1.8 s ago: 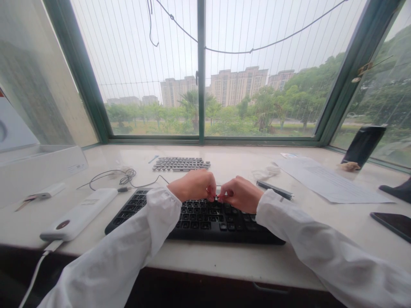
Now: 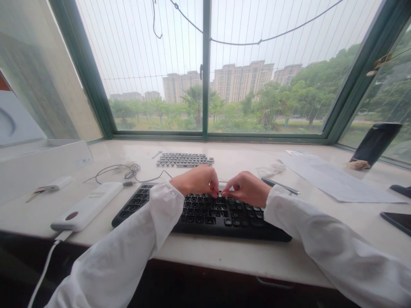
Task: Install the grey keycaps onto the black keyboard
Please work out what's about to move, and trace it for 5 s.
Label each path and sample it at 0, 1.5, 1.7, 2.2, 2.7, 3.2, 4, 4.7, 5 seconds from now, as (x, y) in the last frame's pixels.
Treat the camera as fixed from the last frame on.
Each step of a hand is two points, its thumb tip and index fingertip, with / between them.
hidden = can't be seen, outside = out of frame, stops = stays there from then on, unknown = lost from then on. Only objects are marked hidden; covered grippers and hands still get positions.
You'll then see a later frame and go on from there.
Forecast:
left hand: (216, 196)/(219, 194) (215, 192)/(216, 193) (215, 184)/(216, 186) (216, 192)/(217, 193) (214, 191)/(216, 192) (194, 169)/(195, 171) (193, 166)/(197, 166) (193, 166)/(197, 166) (198, 167)/(199, 167)
right hand: (224, 192)/(224, 194) (222, 188)/(222, 191) (223, 186)/(223, 188) (222, 188)/(222, 190) (222, 188)/(222, 190) (231, 166)/(232, 168) (213, 156)/(214, 154) (213, 154)/(217, 155) (219, 161)/(224, 164)

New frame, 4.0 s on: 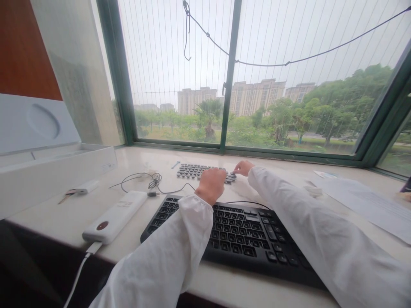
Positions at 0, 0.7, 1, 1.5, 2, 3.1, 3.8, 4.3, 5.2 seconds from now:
small grey keycap: (233, 174) (234, 170) (245, 179) (261, 218) (259, 221) (258, 223) stops
left hand: (220, 182)/(222, 181) (220, 181)/(223, 181) (226, 183)/(226, 183) (260, 226)/(259, 219) (257, 227)/(251, 221) (258, 227)/(252, 224) (258, 228)/(255, 223) (261, 230)/(254, 226) (260, 229)/(250, 224)
right hand: (234, 171)/(235, 169) (235, 169)/(238, 170) (245, 177)/(249, 181) (262, 219)/(278, 230) (264, 226)/(260, 223) (265, 227)/(263, 227) (263, 229)/(260, 227) (265, 228)/(264, 232) (267, 226)/(264, 231)

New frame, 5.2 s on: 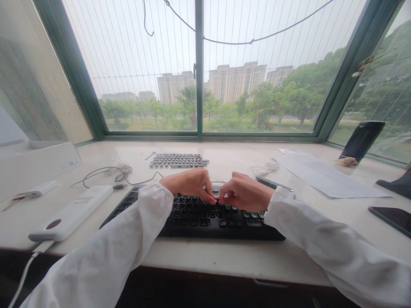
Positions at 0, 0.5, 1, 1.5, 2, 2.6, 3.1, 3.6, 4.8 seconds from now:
left hand: (216, 204)/(211, 201) (215, 204)/(211, 200) (216, 203)/(214, 197) (214, 204)/(206, 190) (214, 205)/(206, 191) (211, 178)/(208, 179) (207, 173)/(203, 174) stops

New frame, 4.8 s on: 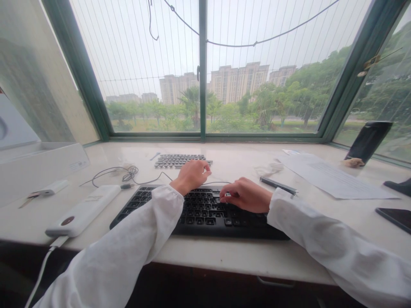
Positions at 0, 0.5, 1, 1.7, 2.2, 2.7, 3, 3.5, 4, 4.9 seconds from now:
long grey keycap: hidden hidden hidden hidden hidden hidden hidden hidden (213, 158) (220, 203)
left hand: (210, 172)/(209, 173) (210, 173)/(208, 173) (210, 173)/(208, 173) (210, 173)/(208, 173) (209, 173)/(208, 172) (203, 169)/(202, 169) (192, 170)/(192, 170) (194, 170)/(192, 168) (197, 169)/(195, 169) (216, 205)/(221, 200)
right hand: (222, 199)/(222, 200) (224, 195)/(223, 197) (221, 198)/(220, 200) (223, 198)/(222, 199) (224, 197)/(223, 198) (225, 195)/(225, 195) (230, 179)/(232, 181) (217, 161)/(217, 160) (215, 159)/(216, 159) (226, 205)/(224, 205)

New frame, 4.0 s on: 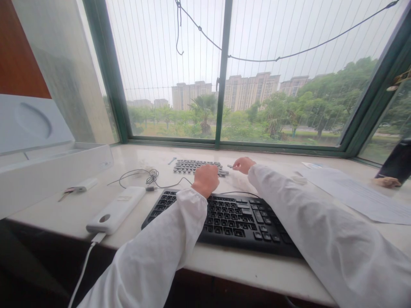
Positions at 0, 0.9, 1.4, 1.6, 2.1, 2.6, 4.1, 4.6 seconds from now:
long grey keycap: (231, 167) (249, 214) (247, 218) stops
left hand: (219, 177)/(216, 177) (247, 216)/(250, 211) (246, 222)/(247, 215) stops
right hand: (233, 168)/(234, 167) (256, 217)/(252, 217) (254, 221)/(250, 217) (254, 222)/(250, 218) (255, 221)/(252, 221) (254, 223)/(253, 221) (253, 221)/(249, 217) (255, 225)/(252, 220)

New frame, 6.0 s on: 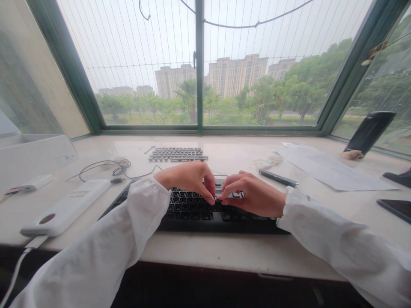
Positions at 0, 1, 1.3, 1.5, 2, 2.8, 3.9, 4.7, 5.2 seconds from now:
extra-long grey keycap: hidden hidden hidden hidden hidden hidden (204, 155) (220, 203) (219, 206)
left hand: (216, 204)/(215, 197) (216, 205)/(211, 199) (217, 206)/(212, 201) (216, 201)/(211, 197) (201, 172)/(198, 173) (187, 161)/(184, 163) (187, 159)/(187, 159) (215, 202)/(216, 200) (215, 211)/(212, 203)
right hand: (222, 204)/(219, 204) (241, 203)/(221, 208) (241, 204)/(221, 211) (235, 197)/(220, 204) (220, 198)/(219, 203) (223, 182)/(223, 186) (208, 154)/(211, 154) (225, 202)/(227, 204) (224, 210)/(227, 208)

